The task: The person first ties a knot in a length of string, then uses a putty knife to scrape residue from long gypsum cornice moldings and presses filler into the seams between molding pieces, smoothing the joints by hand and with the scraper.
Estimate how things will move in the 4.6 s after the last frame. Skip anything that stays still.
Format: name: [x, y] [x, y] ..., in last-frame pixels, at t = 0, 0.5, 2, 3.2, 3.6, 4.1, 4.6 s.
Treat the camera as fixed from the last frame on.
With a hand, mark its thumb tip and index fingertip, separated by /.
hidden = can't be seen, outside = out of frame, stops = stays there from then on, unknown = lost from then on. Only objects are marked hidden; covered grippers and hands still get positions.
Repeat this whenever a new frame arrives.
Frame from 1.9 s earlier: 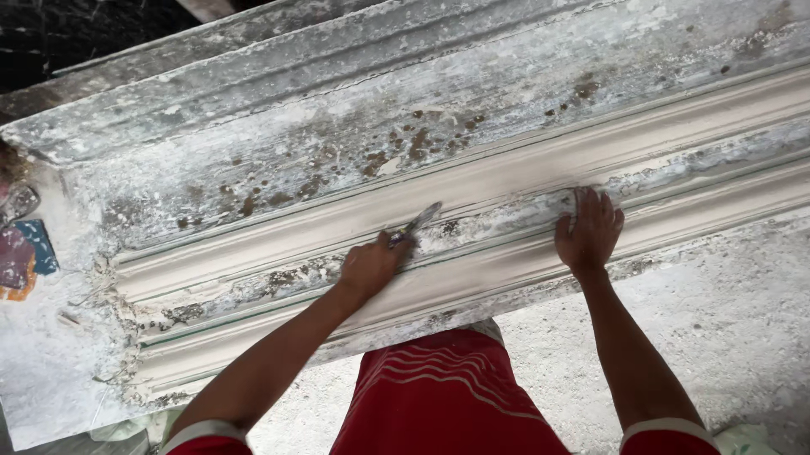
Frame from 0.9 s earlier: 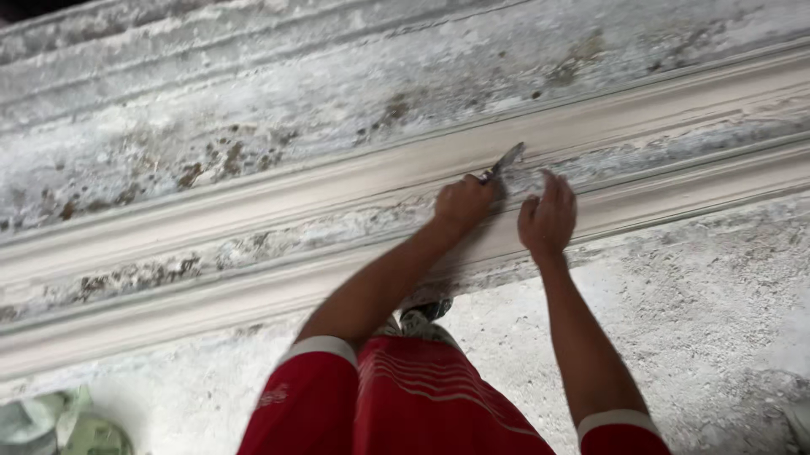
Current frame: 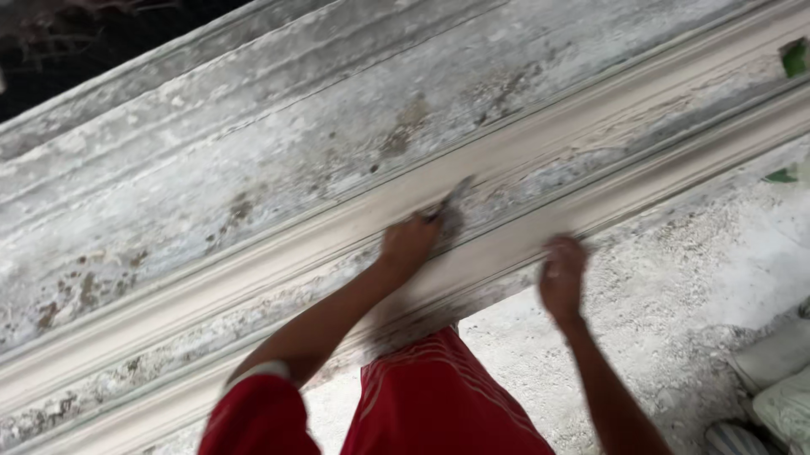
putty knife with purple handle: [443, 205] [533, 176] [622, 141] [653, 143] [519, 219] [406, 364] [334, 450]
left hand: [430, 234]/[437, 218] [526, 199]/[523, 196] [615, 168]/[613, 158] [650, 164]/[659, 150] [531, 241]/[499, 227] [425, 375]/[406, 372] [346, 448]/[337, 449]
right hand: [549, 260]/[543, 248] [639, 198]/[638, 183] [736, 98]/[752, 67] [761, 105]/[766, 80] [767, 73]/[774, 57] [435, 252]/[423, 247] [310, 316]/[304, 314]

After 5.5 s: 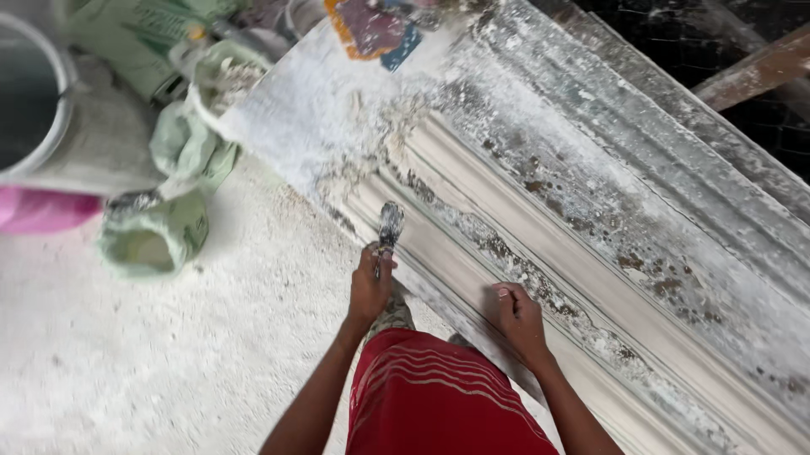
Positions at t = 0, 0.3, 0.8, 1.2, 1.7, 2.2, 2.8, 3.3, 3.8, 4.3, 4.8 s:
putty knife with purple handle: [386, 240] [421, 223] [375, 157] [433, 232] [503, 229] [473, 182] [440, 154] [425, 173] [517, 215] [570, 247] [600, 253]
left hand: [386, 257]/[381, 247] [427, 235]/[418, 228] [379, 173]/[375, 166] [435, 231]/[427, 229] [484, 213]/[489, 201] [442, 190]/[442, 185] [418, 143]/[412, 123] [446, 192]/[442, 183] [513, 234]/[525, 238] [571, 265]/[577, 263] [600, 279]/[612, 277]
right hand: [502, 291]/[494, 289] [439, 278]/[444, 262] [490, 306]/[485, 299] [421, 273]/[452, 247] [505, 247]/[511, 233] [477, 187]/[475, 182] [439, 162]/[447, 156] [558, 320]/[582, 315] [565, 348]/[594, 347] [515, 317]/[545, 317] [688, 438]/[721, 440]

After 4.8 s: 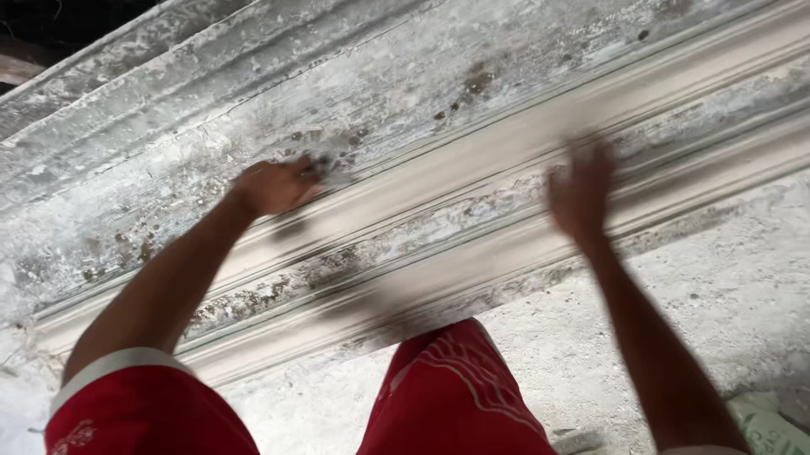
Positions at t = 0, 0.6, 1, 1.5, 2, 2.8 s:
putty knife with purple handle: [304, 171] [319, 167] [318, 183] [373, 163] [497, 100] [520, 90]
left hand: [329, 186]/[347, 159] [336, 179]/[331, 171] [341, 186]/[337, 172] [378, 175]/[393, 158] [523, 113]/[515, 114] [557, 101]/[551, 85]
right hand: [546, 168]/[566, 135] [588, 165]/[611, 132] [599, 160]/[624, 127] [607, 171]/[636, 138] [597, 170]/[615, 143] [703, 163]/[716, 140]

